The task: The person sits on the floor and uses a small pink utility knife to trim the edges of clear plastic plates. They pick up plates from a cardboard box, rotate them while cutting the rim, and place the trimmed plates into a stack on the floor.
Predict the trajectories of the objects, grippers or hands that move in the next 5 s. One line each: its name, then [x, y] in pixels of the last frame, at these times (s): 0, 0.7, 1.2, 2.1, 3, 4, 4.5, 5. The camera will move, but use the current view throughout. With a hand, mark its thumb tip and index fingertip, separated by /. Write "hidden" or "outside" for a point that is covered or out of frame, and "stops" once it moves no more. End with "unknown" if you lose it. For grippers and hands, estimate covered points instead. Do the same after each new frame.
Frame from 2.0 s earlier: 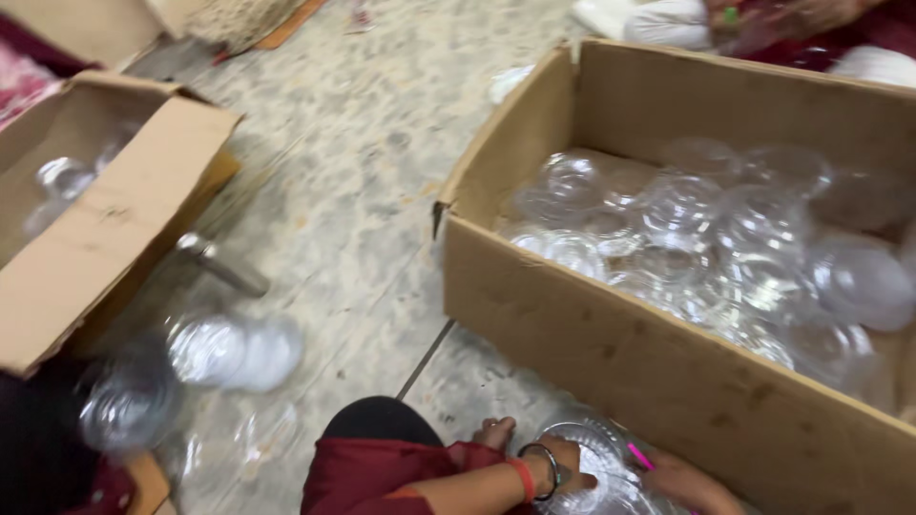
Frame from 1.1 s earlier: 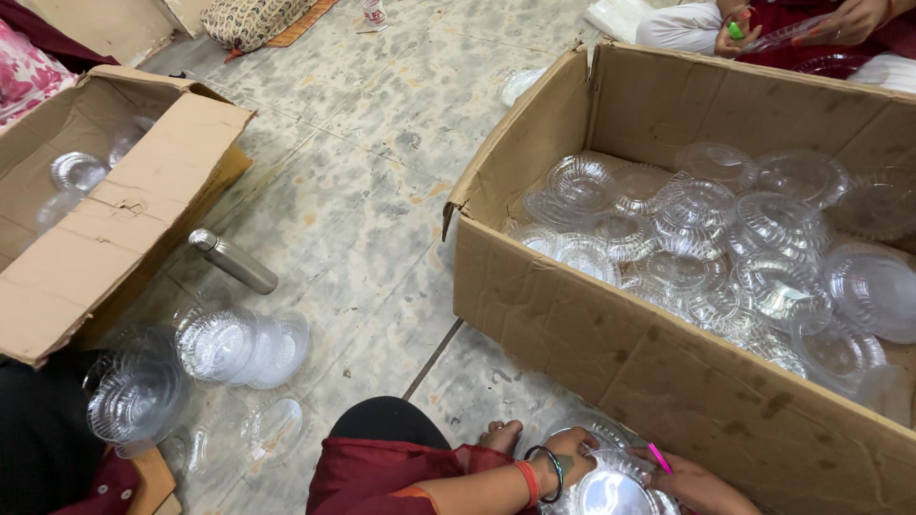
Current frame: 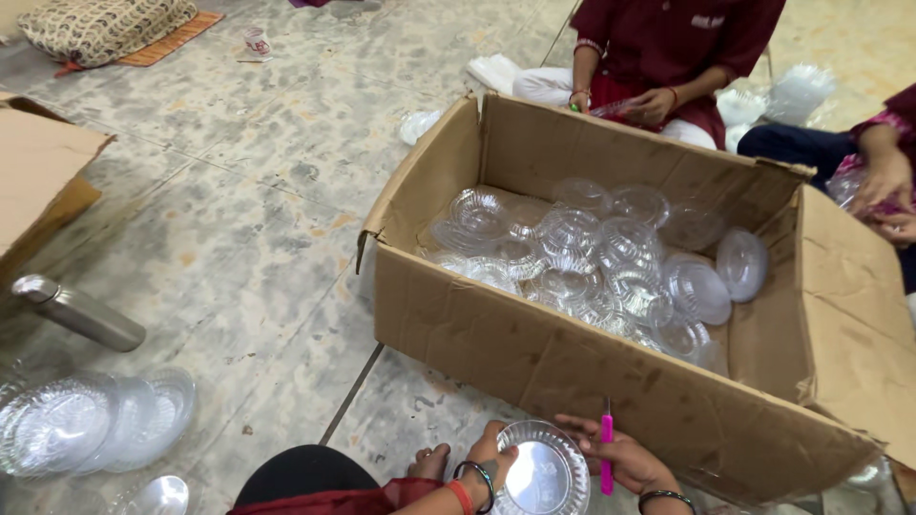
small pink utility knife: [607, 446] [689, 513] [626, 505] outside outside outside outside [675, 502]
clear fluted plastic plate: [537, 471] [605, 464] [541, 453] [534, 463] outside outside [615, 495] [605, 424]
clear fluted plastic plate: hidden [602, 468] [536, 457] [529, 467] outside outside outside [480, 487]
left hand: [521, 438]/[512, 415] [551, 416]/[552, 404] [507, 393]/[518, 379] [474, 416]/[481, 373] outside outside [499, 475]/[504, 457] [459, 442]/[467, 420]
right hand: [580, 444]/[560, 420] [646, 477]/[654, 443] [589, 473]/[602, 434] outside/[656, 484] outside outside outside [660, 467]/[658, 463]

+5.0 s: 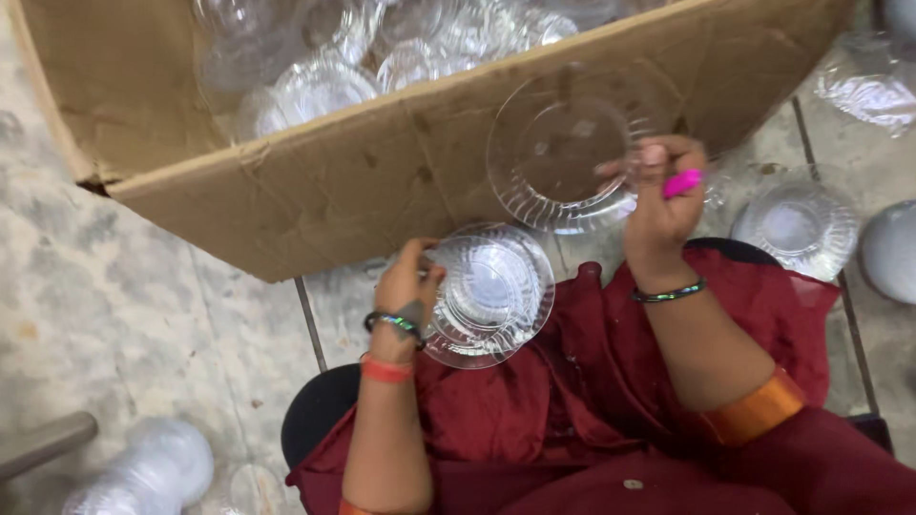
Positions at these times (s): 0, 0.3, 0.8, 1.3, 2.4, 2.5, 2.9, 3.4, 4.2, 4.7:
small pink utility knife: [684, 182] [657, 220] [562, 246] [551, 259] [538, 317] [536, 318] [536, 314] [536, 309] [534, 291] [534, 285]
clear fluted plastic plate: [570, 149] [539, 198] [443, 290] [450, 309] [467, 360] [467, 362] [472, 362] [461, 350] [452, 324] [450, 313]
clear fluted plastic plate: [484, 295] [495, 278] stops
left hand: [438, 272]/[431, 247] [476, 258]/[460, 236] [378, 286]/[347, 247] [384, 294]/[357, 250] [408, 327]/[405, 282] [411, 329]/[410, 285] [417, 326]/[416, 283] [404, 317]/[397, 275] [394, 301]/[379, 257] [391, 296]/[368, 252]
right hand: [653, 155]/[649, 150] [620, 188]/[630, 152] [602, 240]/[536, 206] [560, 271]/[545, 258] [576, 427]/[528, 317] [571, 430]/[526, 313] [565, 429]/[531, 305] [549, 399]/[538, 303] [543, 385]/[538, 283] [527, 379]/[534, 278]

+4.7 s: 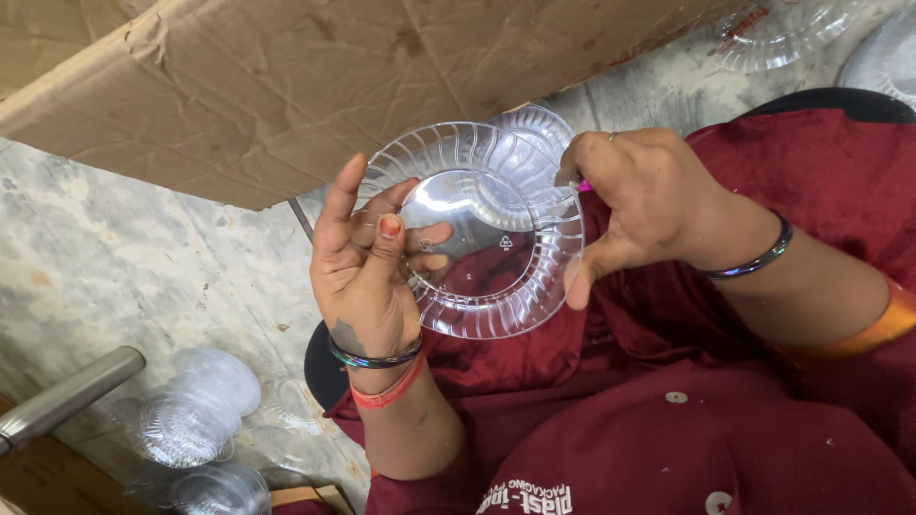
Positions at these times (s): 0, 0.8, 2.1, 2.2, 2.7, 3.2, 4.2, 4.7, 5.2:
small pink utility knife: [580, 185] [602, 158] [590, 164] [587, 164] [573, 171] [575, 166] [616, 152] [605, 164] [596, 174]
clear fluted plastic plate: [469, 230] [461, 189] [468, 189] [465, 187] [447, 180] [452, 173] [470, 198] [474, 211] [450, 203]
left hand: [393, 217]/[355, 160] [385, 219]/[318, 175] [398, 212]/[338, 171] [397, 213]/[338, 173] [384, 215]/[321, 184] [394, 217]/[328, 185] [409, 232]/[331, 176] [414, 236]/[336, 180] [397, 240]/[308, 191]
right hand: [572, 305]/[578, 174] [585, 292]/[608, 100] [569, 268]/[585, 151] [569, 264]/[582, 150] [547, 237]/[570, 158] [532, 270]/[571, 148] [604, 271]/[588, 154] [586, 296]/[600, 147] [568, 268]/[586, 161]

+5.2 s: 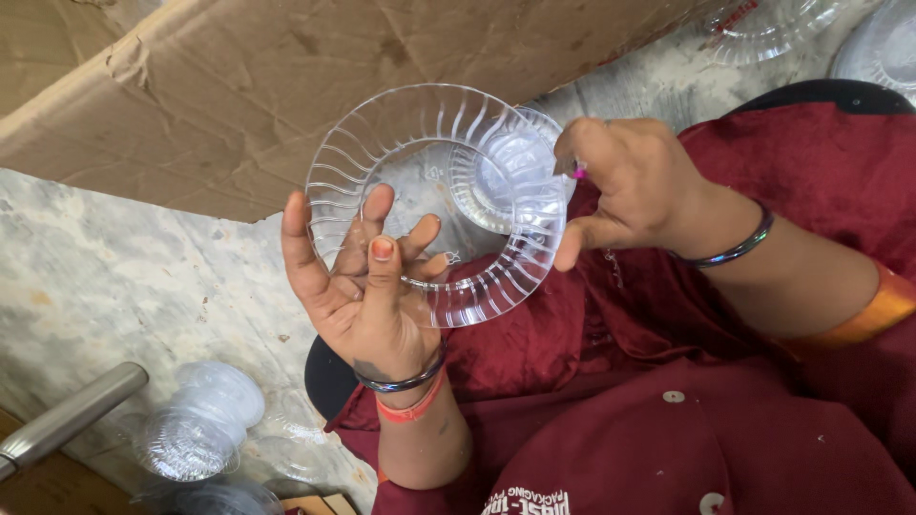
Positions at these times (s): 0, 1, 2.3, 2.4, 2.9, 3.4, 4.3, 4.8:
small pink utility knife: [578, 172] [601, 150] [606, 84] [674, 14] outside [669, 14] [640, 123] [617, 179]
clear fluted plastic plate: [435, 206] [503, 224] [504, 116] [557, 53] [632, 57] [614, 73] stops
clear fluted plastic plate: [511, 170] [511, 170] [511, 170] [511, 170] [511, 170] [485, 147] [512, 184] [440, 166]
left hand: [381, 245]/[293, 200] [427, 218]/[396, 170] [378, 203]/[334, 174] [404, 163]/[386, 141] [415, 101]/[440, 124] [388, 117]/[379, 104] [444, 172]/[426, 127] [372, 197]/[328, 169]
right hand: [554, 267]/[568, 160] [564, 172]/[543, 140] [568, 83]/[566, 70] [637, 5]/outside outside [624, 15]/[624, 7] [594, 143]/[574, 75] [580, 210]/[562, 94]

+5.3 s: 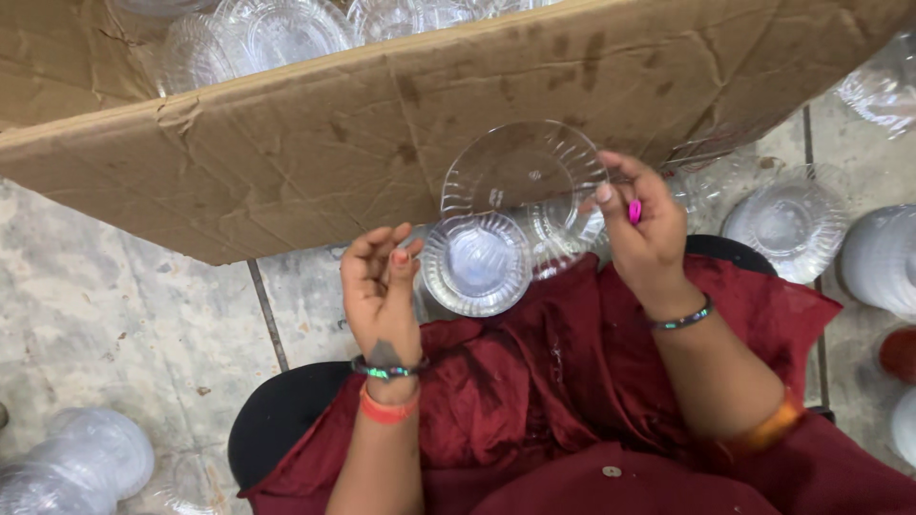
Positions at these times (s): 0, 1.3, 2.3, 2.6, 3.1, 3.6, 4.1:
small pink utility knife: [634, 212] [583, 213] [603, 287] [608, 295] [603, 285] [664, 177] [629, 227]
clear fluted plastic plate: [524, 200] [581, 208] stops
clear fluted plastic plate: [477, 263] [466, 239] [497, 271] [514, 330] [461, 269] [600, 236] [557, 308]
left hand: [402, 256]/[386, 237] [399, 252]/[393, 235] [432, 283]/[404, 241] [466, 292]/[478, 263] [372, 280]/[355, 252] [464, 248]/[442, 226] [493, 279]/[502, 256]
right hand: [600, 192]/[603, 163] [553, 218]/[533, 196] [561, 281]/[583, 199] [560, 288]/[547, 254] [557, 272]/[552, 231] [647, 176]/[641, 166] [593, 221]/[573, 244]

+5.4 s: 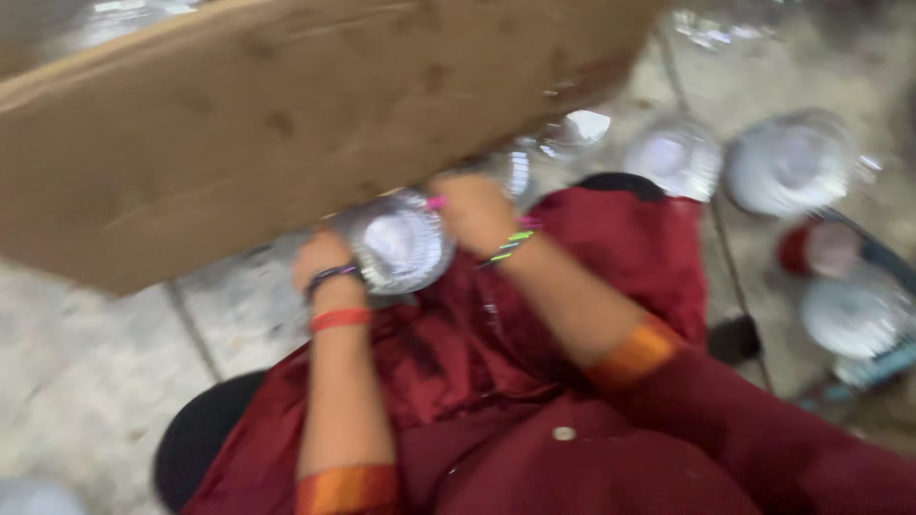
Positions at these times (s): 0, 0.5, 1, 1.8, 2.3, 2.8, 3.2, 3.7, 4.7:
small pink utility knife: [465, 210] [448, 205] [483, 196] [493, 206] [492, 198] [486, 167] [469, 146] [473, 160] [713, 267]
clear fluted plastic plate: [396, 239] [400, 240] [413, 250] [408, 252] [376, 234] [398, 200] [431, 196] [431, 214] [782, 167]
left hand: [321, 231]/[324, 244] [323, 260]/[323, 255] [368, 240]/[353, 207] [350, 239]/[344, 208] [300, 234]/[275, 205] [294, 222]/[299, 217] [363, 178]/[359, 161] [349, 174]/[368, 159] [330, 187]/[321, 180]
right hand: [443, 205]/[442, 201] [396, 211]/[401, 187] [439, 198]/[420, 170] [444, 206]/[429, 181] [452, 213]/[433, 165] [456, 163]/[444, 139] [442, 142]/[441, 136] [453, 155]/[453, 154] [796, 217]/[796, 208]

